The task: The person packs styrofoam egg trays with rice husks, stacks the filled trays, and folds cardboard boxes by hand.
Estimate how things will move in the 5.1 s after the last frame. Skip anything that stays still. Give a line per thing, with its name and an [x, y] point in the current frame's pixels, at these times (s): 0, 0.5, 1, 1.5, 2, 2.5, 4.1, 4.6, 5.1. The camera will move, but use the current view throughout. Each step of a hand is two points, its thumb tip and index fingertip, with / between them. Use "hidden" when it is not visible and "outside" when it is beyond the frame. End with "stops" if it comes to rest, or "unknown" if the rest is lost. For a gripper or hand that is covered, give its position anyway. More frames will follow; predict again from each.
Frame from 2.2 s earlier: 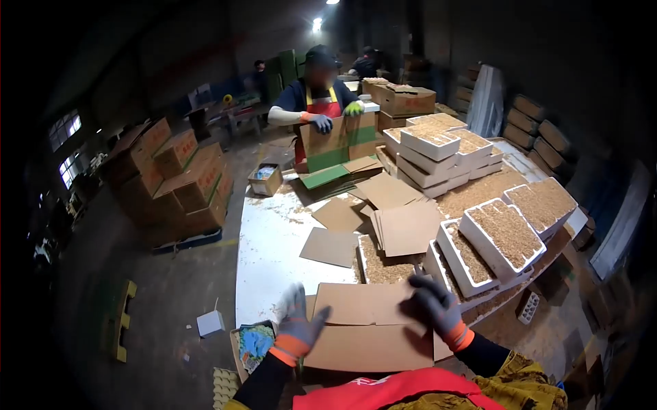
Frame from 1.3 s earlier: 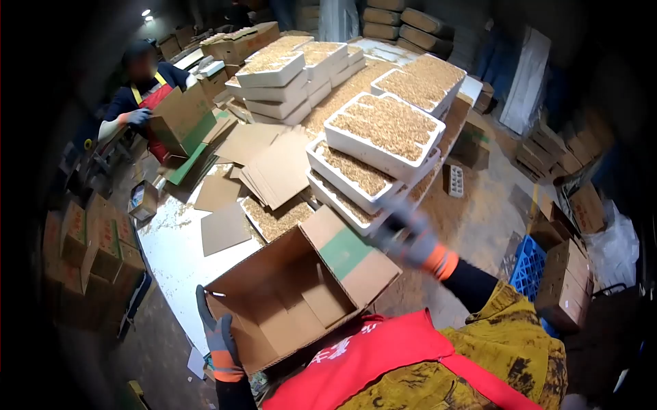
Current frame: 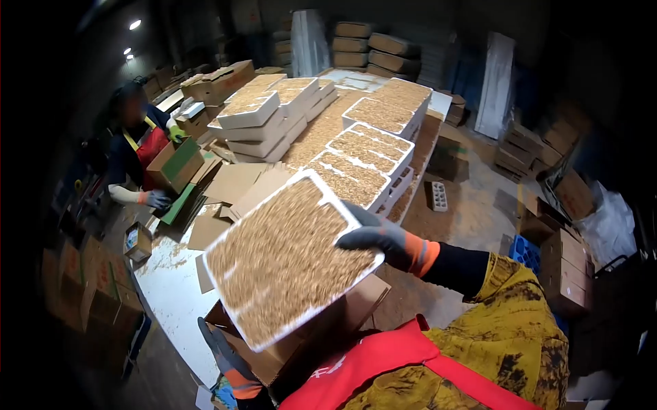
brown and green cardboard box: [279, 346] [297, 347] [283, 318] [284, 314] [283, 315] [283, 315] [281, 319] [283, 309] [229, 282]
white foam tray of rice husks: [291, 256] [278, 295] [280, 313] [288, 314] [288, 314] [288, 314] hidden hidden hidden
brown cardboard divider sheet: [262, 192] [262, 192] [262, 192] [262, 192] [233, 199] [239, 207] [275, 320] [288, 304] [288, 304]
left hand: [218, 333]/[203, 320] [220, 335]/[207, 319] [215, 337]/[203, 322] [218, 338]/[202, 323] outside outside [236, 353]/[229, 340] [277, 342]/[259, 335] [218, 345]/[208, 331]
right hand: [349, 248]/[333, 210] [307, 281]/[300, 234] [324, 297]/[330, 280] [251, 213]/[243, 204] [254, 213]/[246, 209] [255, 210]/[248, 206] [311, 311]/[277, 298] [303, 285]/[304, 257] [271, 247]/[265, 253]

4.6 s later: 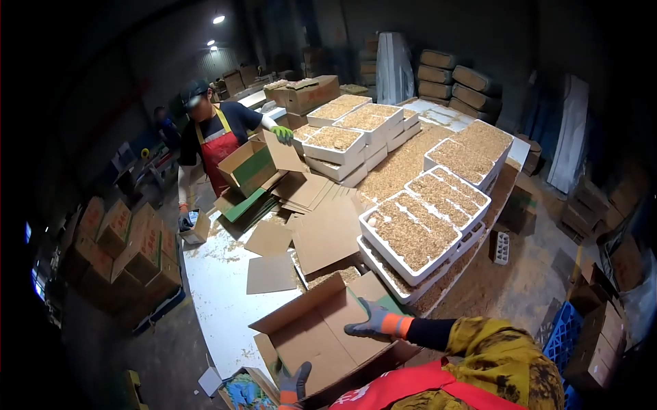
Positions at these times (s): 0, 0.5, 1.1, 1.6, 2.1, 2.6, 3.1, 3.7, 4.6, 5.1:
brown and green cardboard box: [323, 338] [281, 304] [222, 331] [214, 328] stops
brown and green cardboard box: [278, 375] [278, 375] [278, 375] [320, 346] [326, 346] [284, 336] [310, 356] [275, 335] [314, 355] [289, 334]
left hand: [308, 366]/[292, 355] [249, 356]/[244, 340] [285, 363]/[262, 349] [290, 358]/[255, 350] [274, 357]/[249, 351] [205, 368]/[196, 359] [227, 355]/[236, 349] [206, 350]/[201, 360] [262, 350]/[237, 340] [211, 342]/[216, 328]
right hand: [351, 323]/[360, 295] [330, 282]/[323, 285] [233, 319]/[246, 301] [354, 319]/[365, 290] [364, 312]/[379, 289] [361, 282]/[362, 262] [315, 336]/[303, 288] [354, 372]/[362, 364] [353, 348]/[337, 320] [341, 343]/[341, 330]

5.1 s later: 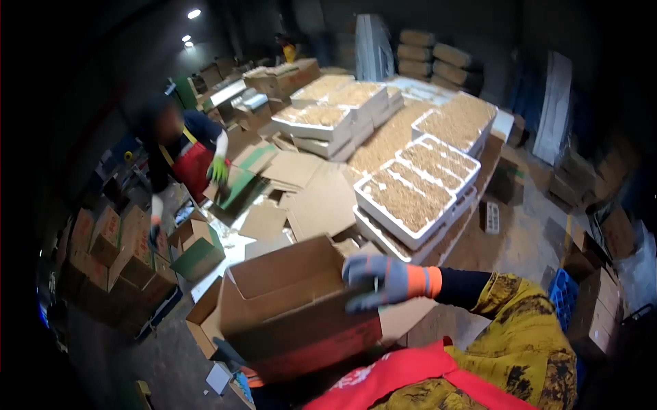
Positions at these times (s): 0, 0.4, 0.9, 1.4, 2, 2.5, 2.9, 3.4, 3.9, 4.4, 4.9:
brown and green cardboard box: [298, 307] [320, 318] [319, 318] [317, 319] [304, 349] [325, 326] [318, 314] [320, 319] stops
white foam tray of rice husks: [404, 202] [404, 202] [404, 200] [415, 208] [346, 280] [305, 309] [311, 324] [322, 321] stops
brown cardboard divider sheet: [322, 203] [322, 203] [322, 203] [322, 203] [322, 203] [322, 203] [322, 203] [322, 203] [308, 208] [297, 236] [296, 218]
left hand: [218, 328]/[222, 313] [270, 331]/[258, 312] [262, 327]/[251, 314] [261, 324]/[252, 311] [261, 326]/[256, 313] [259, 332]/[250, 321] [248, 343]/[242, 332] [254, 399]/[248, 405] [259, 400]/[261, 407] [266, 388]/[254, 395] [252, 400]/[252, 403]
right hand: [356, 306]/[354, 292] [421, 267]/[421, 241] [436, 236]/[434, 215] [440, 224]/[455, 211] [397, 265]/[393, 224] [326, 298]/[324, 256] [341, 305]/[333, 287] [297, 251]/[296, 244] [323, 218]/[306, 211] [316, 221]/[303, 221] [329, 207]/[320, 208]

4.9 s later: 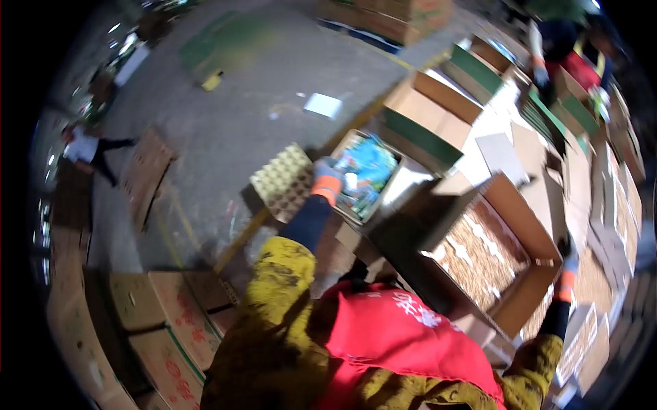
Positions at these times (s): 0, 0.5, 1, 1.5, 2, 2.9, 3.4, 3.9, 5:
brown and green cardboard box: [483, 256] [483, 256] [488, 258] [481, 264] [523, 139] [444, 98] stops
brown cardboard divider sheet: [555, 205] [591, 242] [493, 259] [487, 269] hidden hidden hidden hidden hidden
small blue packet: [347, 181] [512, 206] hidden hidden hidden hidden hidden hidden hidden
brown and green cardboard box: [421, 215] [421, 215] [421, 215] [421, 215] [421, 215] [461, 258] [472, 257] [512, 254] [490, 255]
left hand: [346, 166]/[341, 165] [469, 208]/[484, 200] [467, 210]/[473, 204] [469, 252]/[465, 214] [378, 89]/[379, 89] [419, 163]/[420, 149] [443, 194]/[437, 169] [497, 206]/[500, 180] [526, 230]/[498, 242]
right hand: [569, 246]/[566, 234] [584, 278]/[594, 265] [496, 300]/[497, 280] [507, 288]/[515, 280] [539, 173]/[535, 168] [521, 267]/[542, 264] [518, 298]/[545, 301] [558, 313]/[564, 301] [514, 308]/[527, 276]

